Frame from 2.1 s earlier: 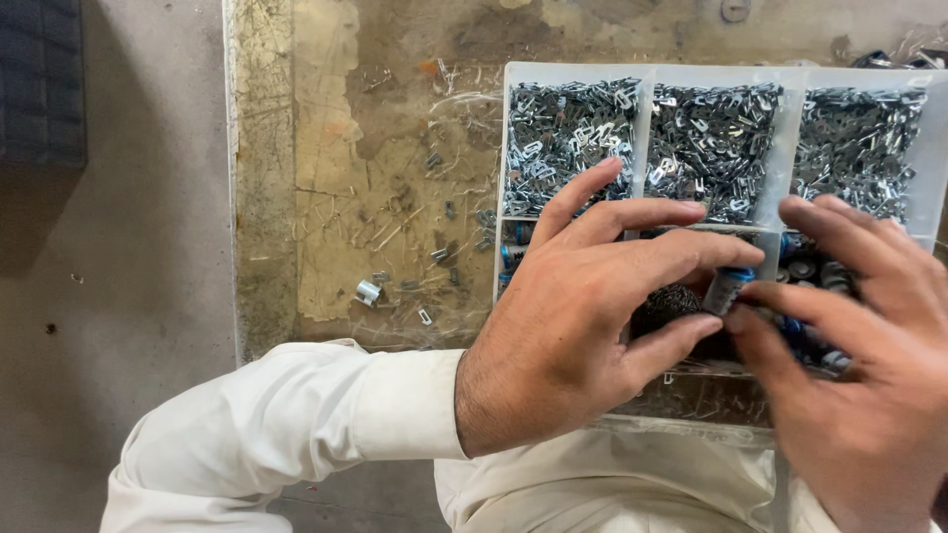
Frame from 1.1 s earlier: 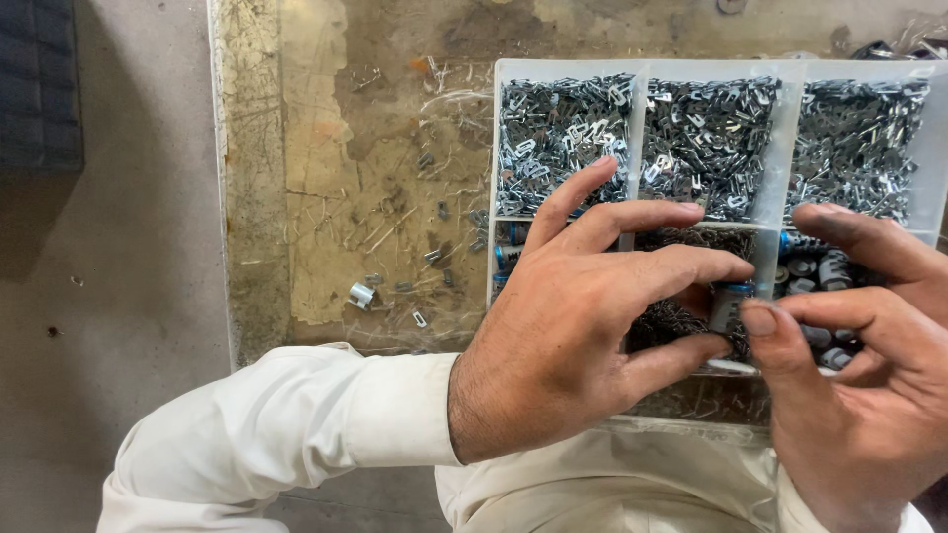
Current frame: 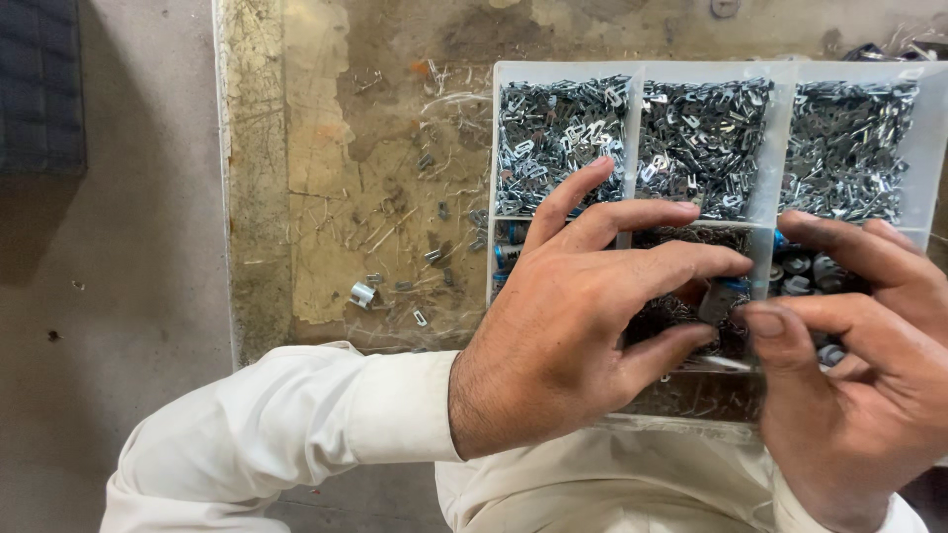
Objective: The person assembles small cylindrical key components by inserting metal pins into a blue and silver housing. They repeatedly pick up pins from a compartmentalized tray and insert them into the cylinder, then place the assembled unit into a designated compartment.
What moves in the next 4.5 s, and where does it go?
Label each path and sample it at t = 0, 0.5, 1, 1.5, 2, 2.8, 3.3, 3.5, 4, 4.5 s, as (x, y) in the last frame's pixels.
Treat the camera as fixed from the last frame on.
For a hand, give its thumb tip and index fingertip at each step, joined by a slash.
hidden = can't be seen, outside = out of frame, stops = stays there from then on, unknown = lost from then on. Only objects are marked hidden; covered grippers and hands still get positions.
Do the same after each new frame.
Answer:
grey lock cylinder with blue cap: (721, 299) (689, 318) (693, 531) (680, 506) (673, 505) (671, 477) (670, 478) (666, 464) (668, 466) (675, 464)
black-headed keys on a ring: hidden hidden hidden outside (875, 355) (867, 366) stops
left hand: (703, 344)/(738, 264) (663, 355)/(702, 292) outside/(688, 494) outside/(676, 475) outside/(669, 471) (675, 519)/(668, 447) (678, 513)/(671, 444) (673, 503)/(665, 435) (679, 501)/(667, 432) (680, 504)/(675, 429)
right hand: (739, 310)/(755, 314) outside (925, 263)/(931, 203) outside (867, 352)/(898, 331) (795, 420)/(822, 394) (792, 415)/(814, 392) (787, 418)/(816, 393) (769, 443)/(788, 423) (700, 475)/(716, 460)

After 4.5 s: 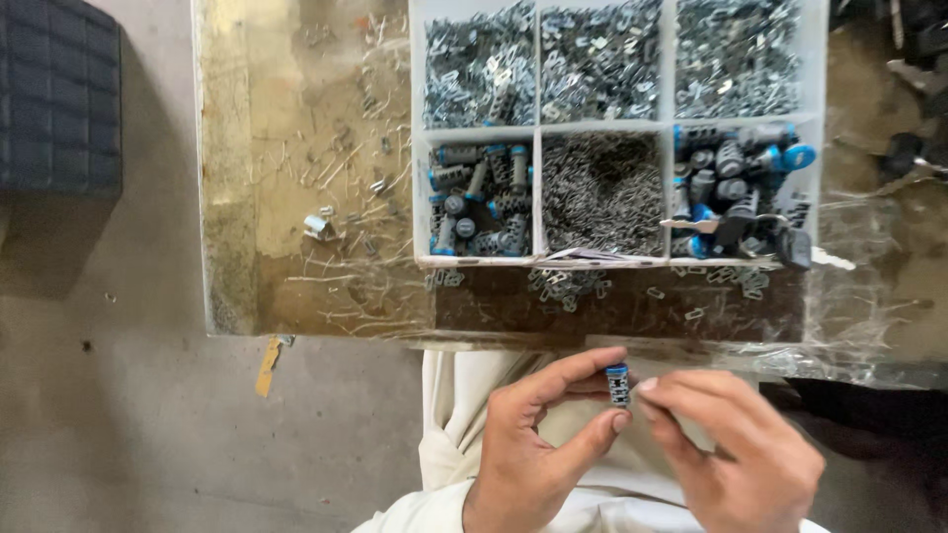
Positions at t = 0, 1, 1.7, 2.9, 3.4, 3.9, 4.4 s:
grey lock cylinder with blue cap: (618, 385) (614, 390) (611, 388) (567, 374) (586, 382) (573, 378) (593, 382)
left hand: (622, 422)/(618, 353) (617, 426)/(615, 363) (616, 423)/(609, 356) (578, 408)/(563, 341) (591, 418)/(582, 346) (583, 413)/(572, 346) (598, 415)/(590, 345)
right hand: (647, 402)/(656, 378) (696, 361)/(700, 326) (638, 387)/(653, 359) (608, 379)/(615, 359) (615, 390)/(613, 367) (628, 358)/(629, 337) (623, 397)/(631, 377)

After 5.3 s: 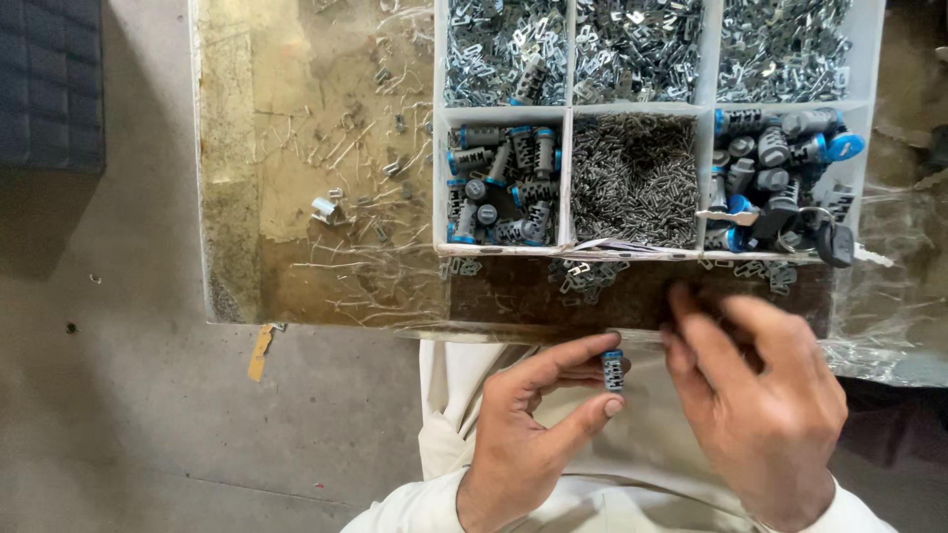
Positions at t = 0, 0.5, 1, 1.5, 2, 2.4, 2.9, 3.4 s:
grey lock cylinder with blue cap: (613, 370) (623, 378) (620, 378) (575, 364) (606, 368) (607, 370) (627, 399) (600, 399)
black-headed keys on a ring: (801, 232) (801, 232) (801, 232) (801, 232) (801, 232) (801, 232) (801, 232) (790, 397)
small flat metal wafer pin: (655, 345) (639, 378) hidden hidden hidden hidden hidden hidden
left hand: (621, 405)/(613, 338) (626, 414)/(619, 345) (620, 415)/(611, 342) (584, 400)/(570, 331) (611, 407)/(602, 330) (608, 405)/(601, 332) (628, 419)/(619, 378) (599, 423)/(591, 387)
right hand: (678, 333)/(684, 295) (656, 386)/(667, 362) (645, 393)/(646, 363) (632, 344)/(633, 322) (629, 388)/(637, 364) (641, 384)/(635, 354) (649, 394)/(663, 342) (868, 354)/(834, 324)

